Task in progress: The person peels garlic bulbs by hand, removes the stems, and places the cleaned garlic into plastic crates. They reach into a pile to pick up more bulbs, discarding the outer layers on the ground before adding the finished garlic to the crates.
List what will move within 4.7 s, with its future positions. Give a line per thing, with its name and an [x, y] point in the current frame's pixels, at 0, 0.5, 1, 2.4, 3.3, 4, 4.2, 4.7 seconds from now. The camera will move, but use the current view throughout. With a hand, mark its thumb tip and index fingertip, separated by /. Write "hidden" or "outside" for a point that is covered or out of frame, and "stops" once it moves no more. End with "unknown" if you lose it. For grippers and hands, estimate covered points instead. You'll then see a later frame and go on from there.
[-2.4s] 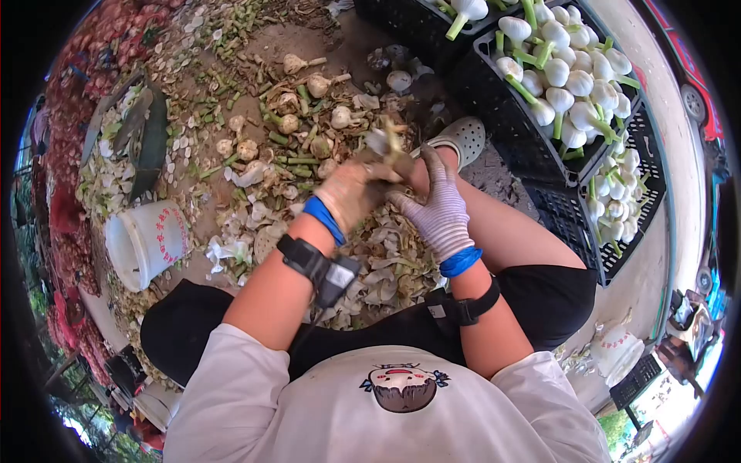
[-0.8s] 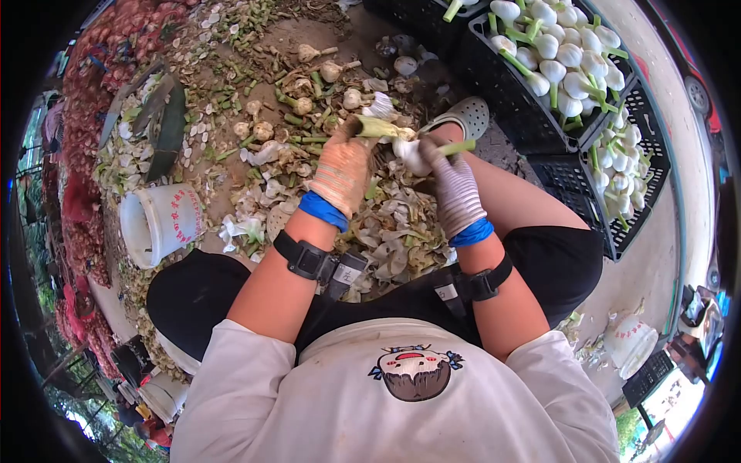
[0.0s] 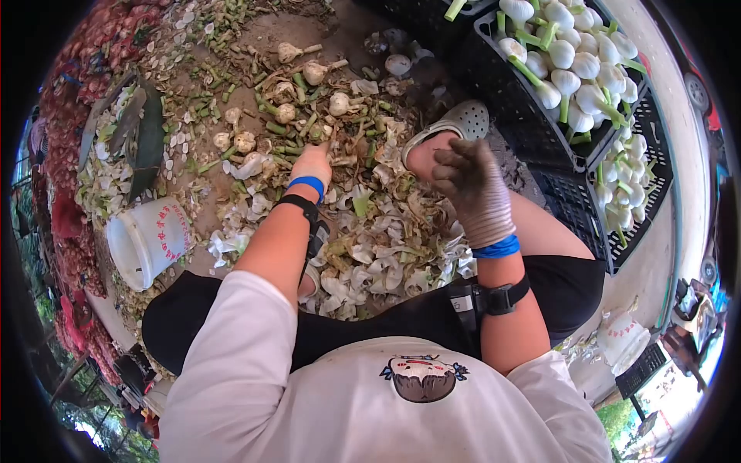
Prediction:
garlic bulb with green stem: [317, 135] [400, 203] [408, 209] [436, 190] hidden hidden hidden hidden
garlic bulb with green stem: hidden hidden hidden hidden [393, 172] [406, 204] [407, 205] [424, 210]
left hand: [320, 167]/[326, 144] [398, 183]/[395, 183] [379, 225]/[385, 208] [419, 225]/[403, 197] [374, 150]/[376, 137] [393, 183]/[390, 177] [395, 182]/[388, 176] [399, 213]/[409, 183]
right hand: [481, 140]/[451, 146] [396, 220]/[404, 172] [431, 206]/[404, 189] [446, 165]/[429, 173] [399, 197]/[405, 148] [398, 220]/[411, 179] [400, 218]/[412, 177] [457, 175]/[437, 162]

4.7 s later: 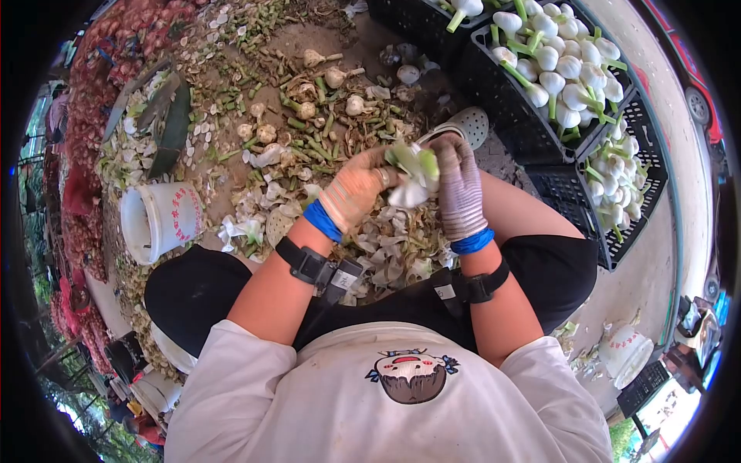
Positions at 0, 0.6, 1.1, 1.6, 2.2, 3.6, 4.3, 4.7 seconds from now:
garlic bulb with green stem: [424, 176] [449, 169] hidden hidden hidden hidden hidden hidden
garlic bulb with green stem: [306, 110] [306, 110] [306, 110] [384, 127] [423, 167] hidden hidden hidden
large garlic bulb with green stem: [266, 133] [266, 133] [266, 133] [266, 133] [266, 133] [381, 130] [407, 144] [403, 177]
left hand: [402, 177]/[412, 155] [399, 165]/[409, 157] [303, 112]/[291, 94] [351, 116]/[350, 106] [383, 167]/[394, 144] [353, 130]/[360, 123] [363, 149]/[366, 142] [334, 157]/[337, 145]
right hand: [451, 143]/[436, 137] [457, 148]/[439, 148] [463, 1]/outside [361, 135]/[362, 95] [454, 140]/[431, 132] [387, 128]/[394, 129] [422, 135]/[394, 139] [423, 130]/[385, 152]

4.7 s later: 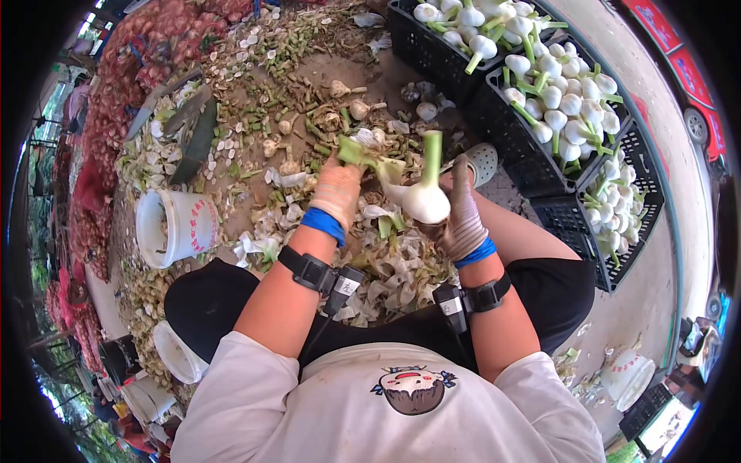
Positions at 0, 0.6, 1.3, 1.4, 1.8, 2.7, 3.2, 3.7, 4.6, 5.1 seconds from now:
large garlic bulb with green stem: [426, 203] [441, 109] [424, 101] [422, 100] [414, 96] stops
small garlic bulb with green stem: hidden [302, 177] [374, 161] [391, 169] [414, 198] [424, 193] [432, 205] [441, 180] [560, 142] hidden
left hand: [362, 182]/[364, 171] [370, 200]/[367, 187] [351, 148]/[356, 154] [373, 152]/[377, 165] [397, 210]/[399, 196] [402, 205]/[402, 196] [386, 186]/[390, 175] [422, 192]/[415, 179] [402, 209]/[401, 193] [293, 164]/[283, 157]
right hand: [447, 161]/[413, 179] [453, 80]/[436, 86] [371, 174]/[373, 142] [389, 181]/[388, 149] [415, 207]/[415, 176] [425, 198]/[419, 195] [454, 169]/[424, 189] [454, 168]/[443, 163] [559, 148]/[542, 123] [415, 103]/[405, 92]

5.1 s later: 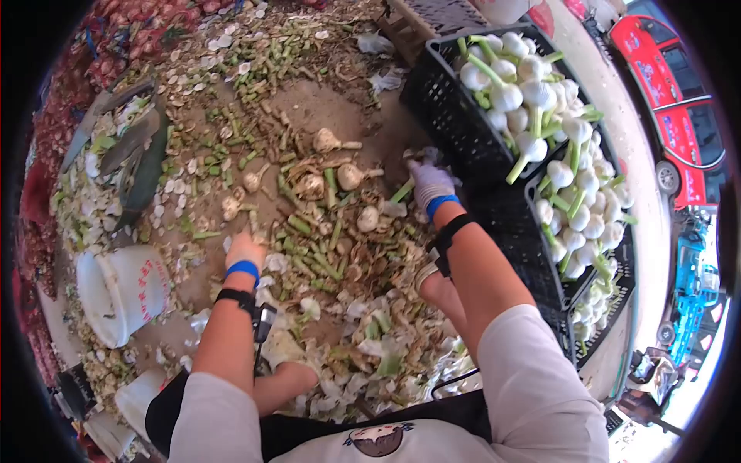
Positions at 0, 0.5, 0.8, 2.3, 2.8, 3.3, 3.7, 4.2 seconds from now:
large garlic bulb with green stem: [424, 171] [551, 100] hidden hidden hidden hidden hidden hidden
garlic bulb with green stem: [241, 241] [337, 241] [424, 329] [468, 393] [435, 442] [410, 447] [442, 280] hidden
left hand: [263, 242]/[249, 227] [334, 257]/[330, 223] [413, 305]/[412, 295] [393, 360]/[394, 334] [408, 434]/[394, 406] [362, 420]/[367, 398] [363, 406]/[390, 357] [248, 201]/[227, 181]
right hand: [424, 184]/[412, 165] [511, 118]/[504, 99] [406, 350]/[435, 296] [491, 358]/[457, 379] [449, 433]/[445, 391] [454, 442]/[413, 403] [478, 238]/[449, 235] [365, 122]/[368, 103]

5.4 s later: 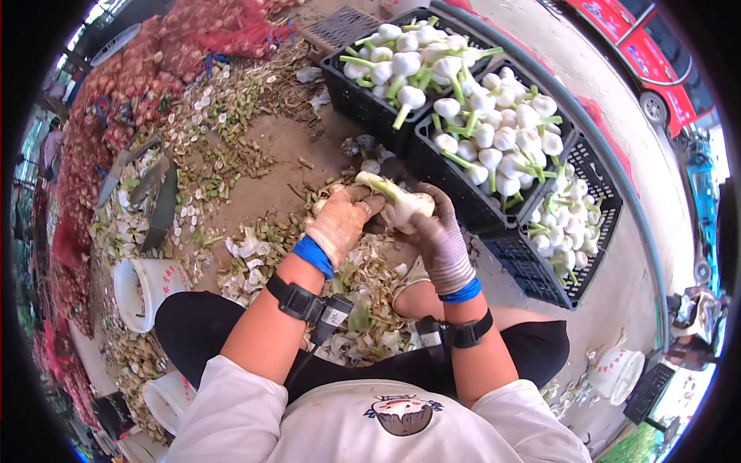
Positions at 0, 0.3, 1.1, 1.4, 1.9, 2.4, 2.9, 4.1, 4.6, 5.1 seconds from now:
garlic bulb with green stem: [405, 211] [420, 233] [431, 255] [434, 240] [506, 180] [493, 184] stops
garlic bulb with green stem: [282, 153] [282, 153] [282, 153] [282, 153] [282, 153] [334, 189] [401, 232] [390, 277] [420, 125] hidden
garlic bulb with green stem: [301, 172] [301, 172] [301, 172] [301, 172] [301, 172] [301, 172] [301, 172] hidden [319, 206] [384, 214]
left hand: [385, 199]/[388, 196] [411, 239]/[406, 226] [396, 263]/[409, 236] [401, 197]/[409, 187] [405, 266]/[401, 253] [351, 197]/[343, 180] [397, 206]/[401, 208] [341, 207]/[346, 201] [323, 210]/[317, 196] [361, 189]/[361, 187]
right hand: [412, 222]/[421, 190] [418, 257]/[437, 213] [467, 229]/[440, 224] [461, 221]/[431, 227] [522, 196]/[522, 188] [404, 258]/[402, 249] [392, 235]/[408, 205] [381, 288]/[379, 252] [411, 124]/[410, 114] [363, 219]/[380, 185]

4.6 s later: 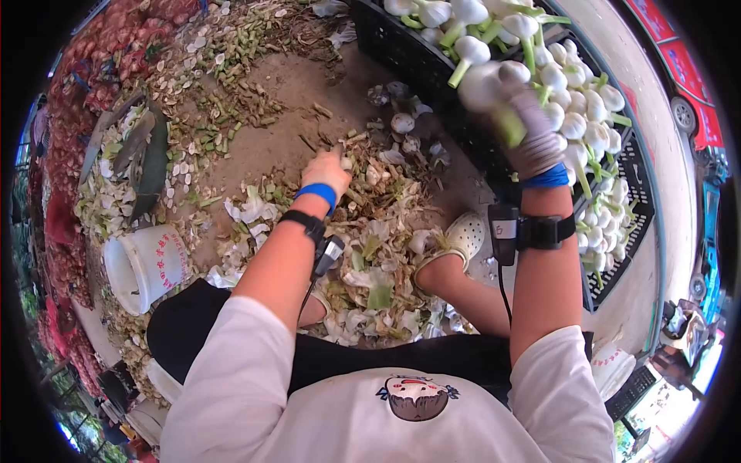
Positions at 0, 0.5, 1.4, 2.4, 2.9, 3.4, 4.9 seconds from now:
garlic bulb with green stem: [337, 163] [424, 188] [466, 247] [457, 254] [451, 238] [443, 250] [455, 239]
left hand: [346, 175]/[338, 157] [408, 163]/[405, 157] [462, 247]/[447, 220] [445, 258]/[433, 228] [419, 226]/[418, 218] [426, 248]/[420, 207] [395, 204]/[392, 187]
right hand: [497, 96]/[486, 76] [407, 201]/[431, 159] [462, 277]/[470, 220] [491, 236]/[448, 251] [468, 268]/[462, 226] [439, 290]/[455, 235] [475, 230]/[456, 210]

